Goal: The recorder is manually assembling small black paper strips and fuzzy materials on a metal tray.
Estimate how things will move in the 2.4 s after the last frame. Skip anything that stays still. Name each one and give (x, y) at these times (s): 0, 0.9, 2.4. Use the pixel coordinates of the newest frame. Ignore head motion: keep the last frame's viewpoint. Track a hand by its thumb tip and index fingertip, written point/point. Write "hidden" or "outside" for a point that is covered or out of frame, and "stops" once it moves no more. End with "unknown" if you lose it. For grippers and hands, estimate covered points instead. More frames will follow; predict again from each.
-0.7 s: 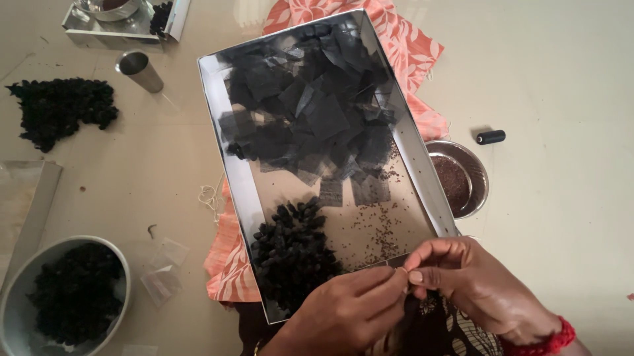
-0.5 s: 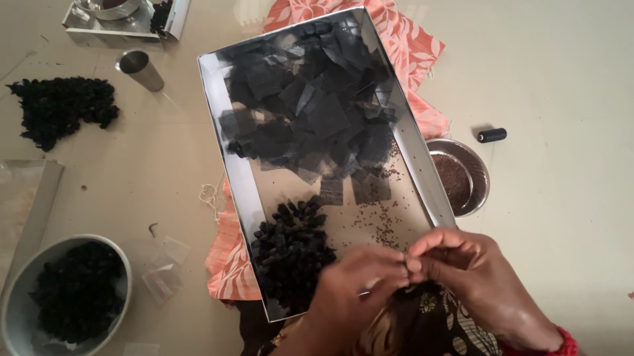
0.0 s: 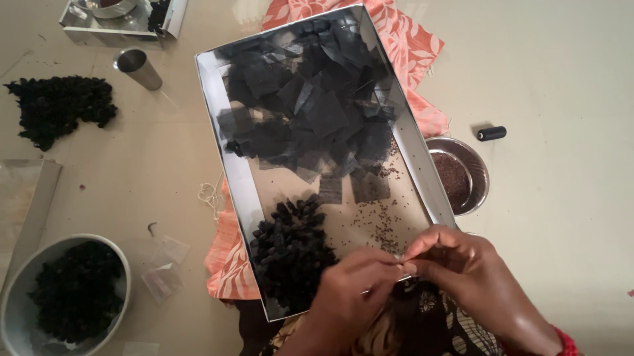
sheer black fabric square: (369, 186) (369, 186) (378, 226)
left hand: (397, 277)/(398, 268) (397, 268)/(391, 268) (374, 225)/(360, 201)
right hand: (413, 268)/(408, 260) (414, 259)/(412, 253) (400, 239)/(396, 215)

